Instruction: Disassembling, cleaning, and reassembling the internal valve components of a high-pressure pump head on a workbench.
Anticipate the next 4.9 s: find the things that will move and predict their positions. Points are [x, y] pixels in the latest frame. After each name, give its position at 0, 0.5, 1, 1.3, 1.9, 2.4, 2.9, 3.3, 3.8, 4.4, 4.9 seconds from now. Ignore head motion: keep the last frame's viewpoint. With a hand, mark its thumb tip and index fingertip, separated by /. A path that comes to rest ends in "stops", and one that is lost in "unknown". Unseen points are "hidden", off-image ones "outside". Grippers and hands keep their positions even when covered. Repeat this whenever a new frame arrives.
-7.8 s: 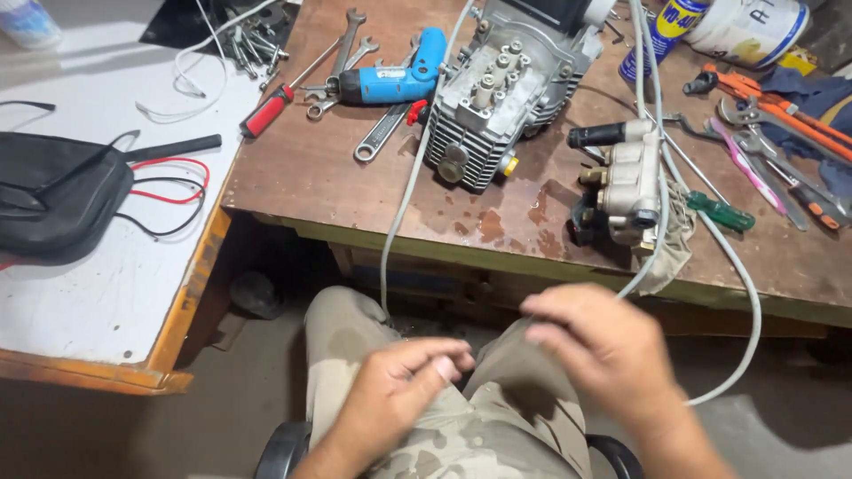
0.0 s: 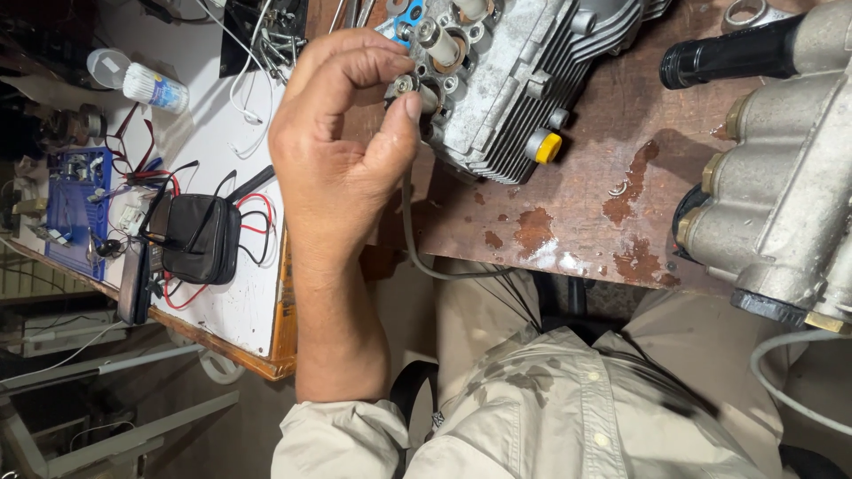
silver pump head manifold: [792, 180] [792, 180] [792, 180] [792, 180] [780, 180] [720, 171] [710, 139] [711, 142] [717, 147] stops
small black O-ring: [403, 85] [523, 257] [600, 250] [602, 243] [604, 252] [590, 234] [592, 230] [594, 229] [590, 226] hidden hidden
left hand: [413, 90]/[404, 69] [515, 263]/[498, 238] [583, 248]/[587, 241] [590, 243]/[581, 245] [602, 253]/[581, 255] [590, 243]/[572, 245] [592, 238]/[574, 245] [590, 234]/[579, 241] [578, 223]/[584, 207] [582, 223]/[568, 224] [574, 230]/[515, 250]

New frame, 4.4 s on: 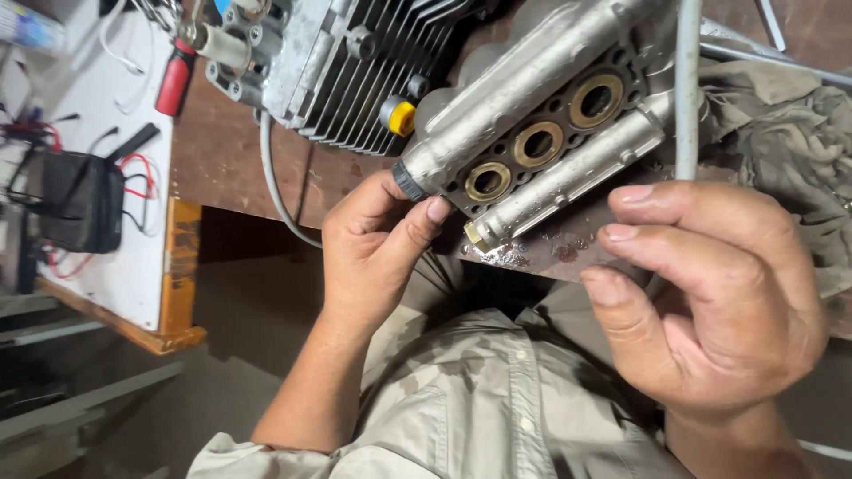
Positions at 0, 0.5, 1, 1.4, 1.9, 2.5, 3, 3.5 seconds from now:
silver pump head manifold: [535, 126] [535, 126] [544, 124] [542, 109] [548, 120] [560, 108] [605, 105] [525, 111]
grey power cable: [687, 120] [687, 120] [729, 162] [826, 141] [813, 135] outside outside outside
left hand: [441, 203]/[434, 203] [442, 210]/[389, 227] [520, 193]/[436, 106] [506, 207]/[430, 56] [512, 233]/[426, 74] [541, 232]/[401, 61] [594, 295]/[435, 87] [265, 274]/[247, 212]
right hand: [595, 271]/[622, 236] [648, 264]/[677, 231] [650, 172]/[719, 55] [785, 201]/outside [747, 223]/outside [775, 186]/outside outside outside

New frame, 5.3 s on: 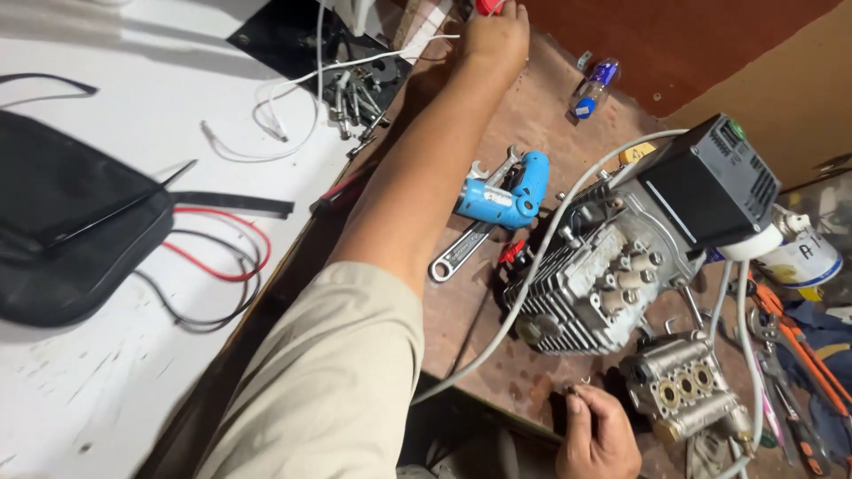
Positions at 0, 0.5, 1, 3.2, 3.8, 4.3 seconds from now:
small clear plastic container: hidden hidden hidden outside outside [466, 447]
red round lid: [489, 5] hidden hidden hidden [417, 331] [375, 294]
right hand: [577, 396]/[577, 388] [552, 398]/[557, 396] [580, 416]/[576, 400] outside outside/[549, 478] outside/[508, 453]

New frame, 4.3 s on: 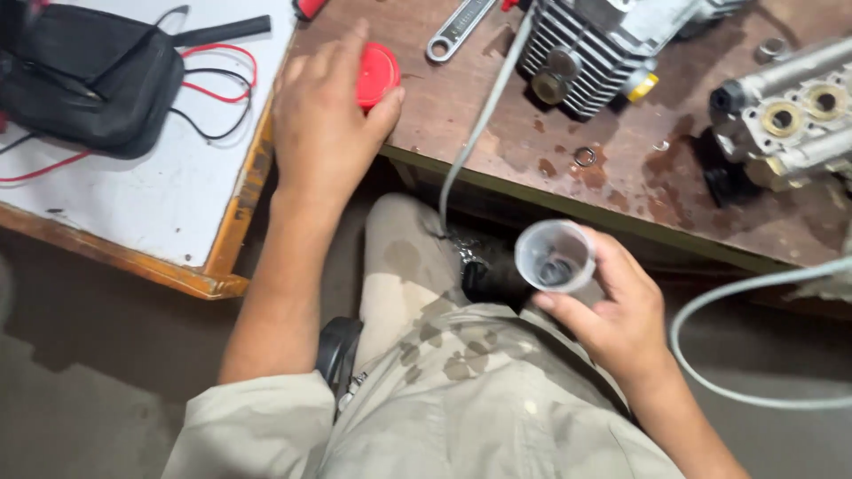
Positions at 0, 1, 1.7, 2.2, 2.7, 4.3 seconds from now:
small clear plastic container: [555, 258] hidden outside outside outside hidden
red round lid: [374, 75] outside outside outside outside hidden
large clear jar: hidden outside hidden hidden outside [470, 281]
left hand: [399, 100]/[371, 35] outside unknown
right hand: [539, 298]/[569, 233] [401, 32]/outside unknown

